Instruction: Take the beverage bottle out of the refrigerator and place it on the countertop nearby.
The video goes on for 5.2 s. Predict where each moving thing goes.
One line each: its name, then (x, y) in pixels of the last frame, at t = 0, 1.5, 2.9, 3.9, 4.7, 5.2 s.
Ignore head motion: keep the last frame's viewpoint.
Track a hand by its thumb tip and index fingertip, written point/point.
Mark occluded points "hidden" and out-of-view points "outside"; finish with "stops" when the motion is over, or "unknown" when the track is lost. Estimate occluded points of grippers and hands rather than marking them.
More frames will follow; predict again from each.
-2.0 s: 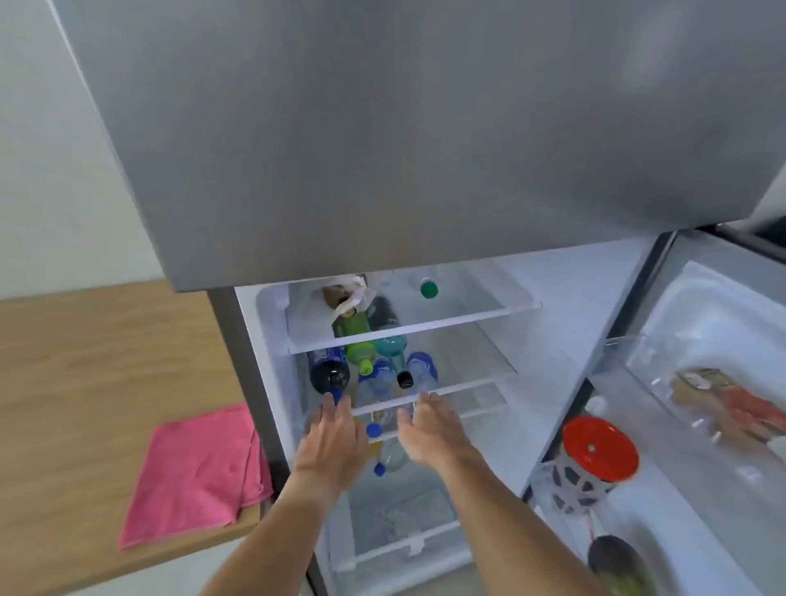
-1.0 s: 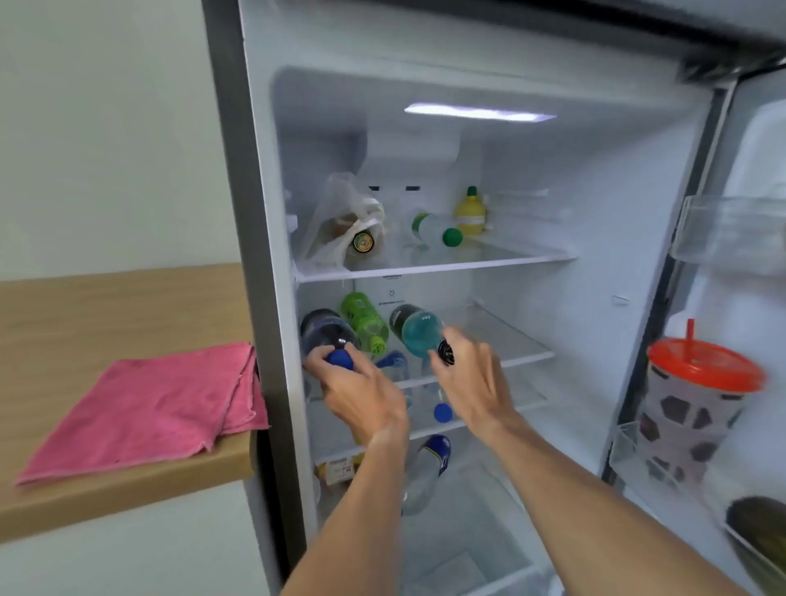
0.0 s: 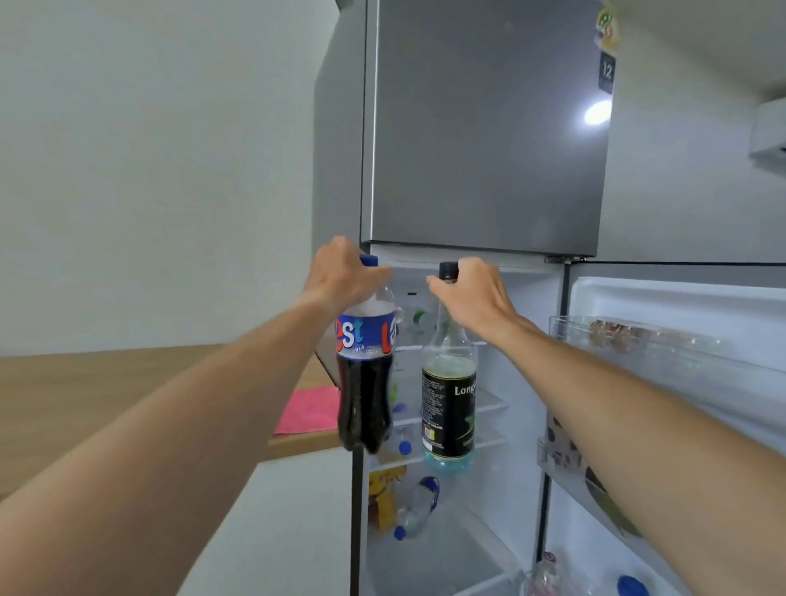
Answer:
cola bottle with blue label: (365, 362) (233, 342) (240, 337) stops
glass bottle with black label: (448, 381) (280, 333) stops
green tea bottle: (393, 393) (393, 393) (393, 393) (403, 383) (379, 376) (231, 360)
left hand: (381, 269)/(368, 283) (245, 259)/(229, 258) (404, 421)/(402, 422) (406, 383)/(406, 387) (374, 306)/(361, 321) (245, 283)/(233, 298)
right hand: (435, 280)/(456, 296) (269, 269)/(284, 275) (441, 422)/(451, 411) (433, 424)/(446, 402) (421, 402)/(439, 378) (326, 384)/(345, 352)

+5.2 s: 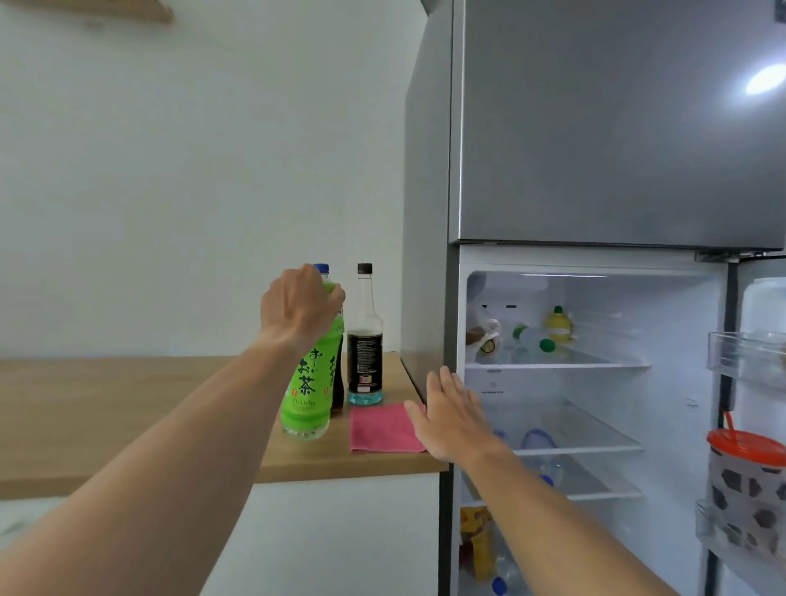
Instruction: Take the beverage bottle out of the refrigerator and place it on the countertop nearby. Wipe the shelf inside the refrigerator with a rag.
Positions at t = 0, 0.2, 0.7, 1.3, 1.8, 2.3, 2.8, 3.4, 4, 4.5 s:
green tea bottle: (311, 366) (288, 376) (292, 380) (291, 374) hidden hidden hidden hidden hidden hidden
pink rag: (384, 429) (384, 429) (390, 420) (454, 443) (593, 449) (536, 431) (549, 391) (550, 410) (540, 422) (585, 428)
left hand: (326, 287)/(314, 303) (298, 298)/(283, 315) (309, 325)/(281, 297) (408, 414)/(399, 429) (522, 436)/(518, 437) (486, 421)/(474, 416) (480, 423)/(467, 421) stops
right hand: (408, 399)/(430, 366) (378, 409)/(400, 380) (351, 434)/(372, 411) (449, 467)/(452, 444) (600, 451)/(580, 437) (521, 430)/(529, 430) (563, 389)/(559, 392) (544, 402)/(539, 400) (520, 424)/(525, 414) (551, 426)/(573, 418)

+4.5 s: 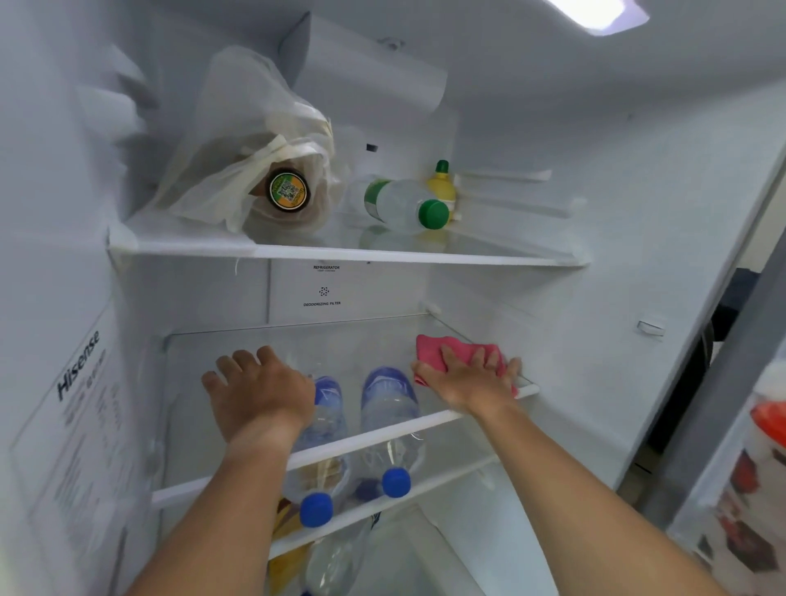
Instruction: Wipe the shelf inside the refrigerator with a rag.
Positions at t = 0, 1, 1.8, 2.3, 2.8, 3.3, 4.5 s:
pink rag: (461, 359) (415, 346) (361, 349) (460, 354) (334, 395) (499, 383) (450, 350)
left hand: (296, 370)/(262, 365) (289, 368)/(262, 364) (285, 374)/(262, 365) (288, 370)/(262, 365) (243, 405)/(221, 396) (243, 404)/(215, 392) (255, 383)/(206, 368)
right hand: (416, 364)/(444, 343) (390, 360)/(399, 334) (330, 357)/(336, 334) (442, 361)/(450, 340) (297, 411)/(301, 376) (465, 385)/(500, 374) (416, 353)/(428, 334)

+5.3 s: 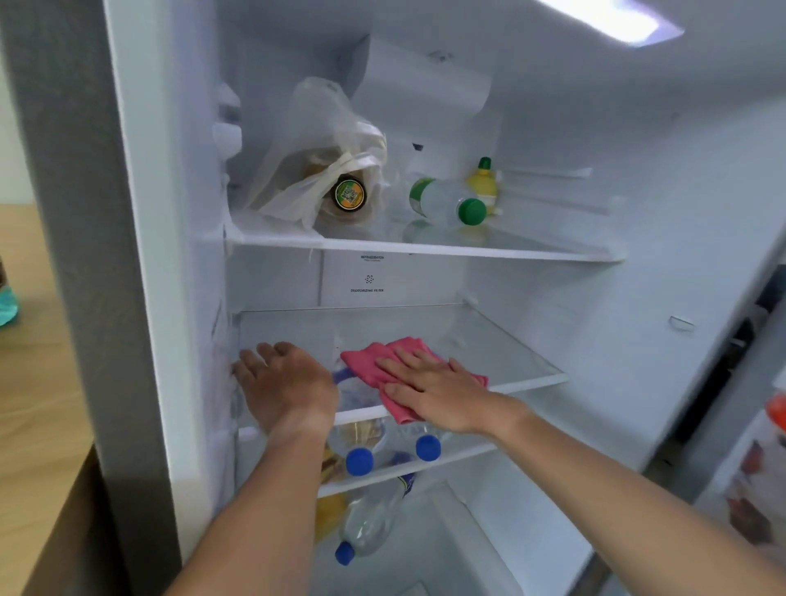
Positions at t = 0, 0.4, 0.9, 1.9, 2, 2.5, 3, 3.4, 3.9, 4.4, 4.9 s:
pink rag: (399, 371) (467, 346) (360, 344) (377, 330) (360, 321) (484, 325) (442, 376) (376, 407) (514, 365) (416, 395) (532, 369)
left hand: (309, 371)/(276, 357) (306, 360)/(274, 347) (304, 367)/(275, 349) (307, 366)/(276, 351) (307, 368)/(277, 351) (306, 357)/(275, 343) (303, 380)/(290, 376) (296, 383)/(286, 378) (319, 392)/(285, 362) (317, 396)/(286, 369) (316, 393)/(284, 372)
right hand: (387, 384)/(377, 355) (425, 347)/(441, 328) (357, 357)/(335, 347) (344, 336)/(351, 315) (331, 328)/(335, 309) (456, 327)/(475, 311) (409, 378)/(409, 350) (353, 406)/(324, 383) (483, 362)/(490, 344) (397, 390)/(374, 372) (497, 372)/(499, 362)

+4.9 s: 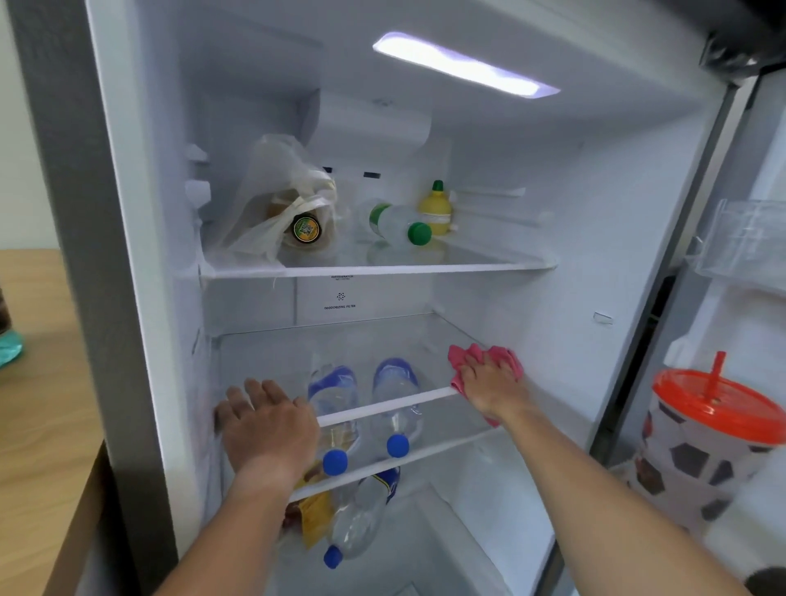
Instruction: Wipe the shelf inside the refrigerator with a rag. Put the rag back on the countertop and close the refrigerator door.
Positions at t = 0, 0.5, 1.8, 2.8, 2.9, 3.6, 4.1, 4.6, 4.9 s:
pink rag: (486, 366) (384, 431) (363, 570) outside outside outside stops
lower refrigerator door: (718, 356) (718, 356) (718, 356) (718, 356) (718, 356) (718, 356) outside outside hidden
left hand: (291, 403)/(263, 387) (318, 440)/(315, 406) (354, 450)/(318, 472) outside outside outside/(13, 409) outside/(293, 490) outside/(253, 509) outside/(266, 514)
right hand: (458, 372)/(462, 364) (383, 398)/(362, 412) (447, 550)/(426, 476) outside outside (338, 568)/(330, 500) outside outside outside

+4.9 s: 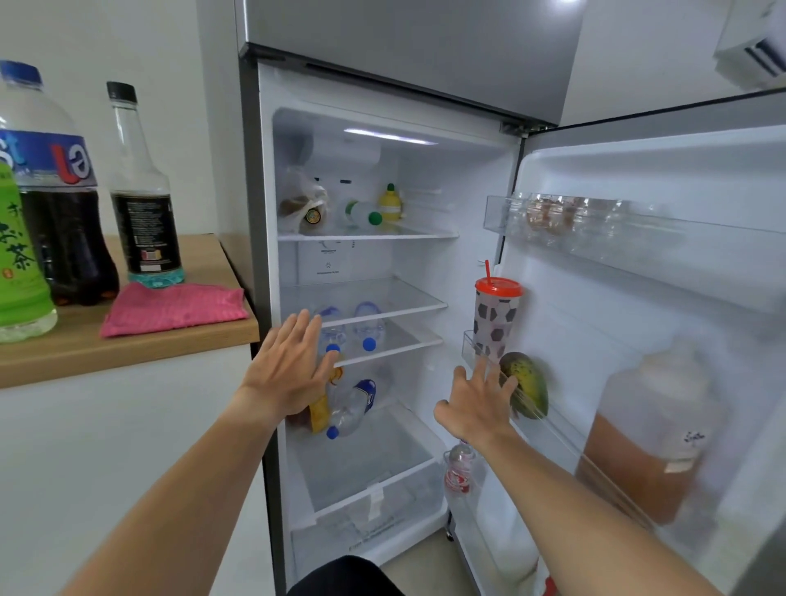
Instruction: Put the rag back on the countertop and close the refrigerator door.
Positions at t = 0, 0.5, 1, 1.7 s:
lower refrigerator door: (639, 350) (593, 331) stops
left hand: (334, 347)/(316, 309) (256, 318)/(242, 292) (205, 337)/(192, 301) (198, 335)/(195, 313)
right hand: (443, 402)/(458, 371) (331, 334)/(354, 299) (250, 334)/(269, 293) (217, 273)/(235, 211)

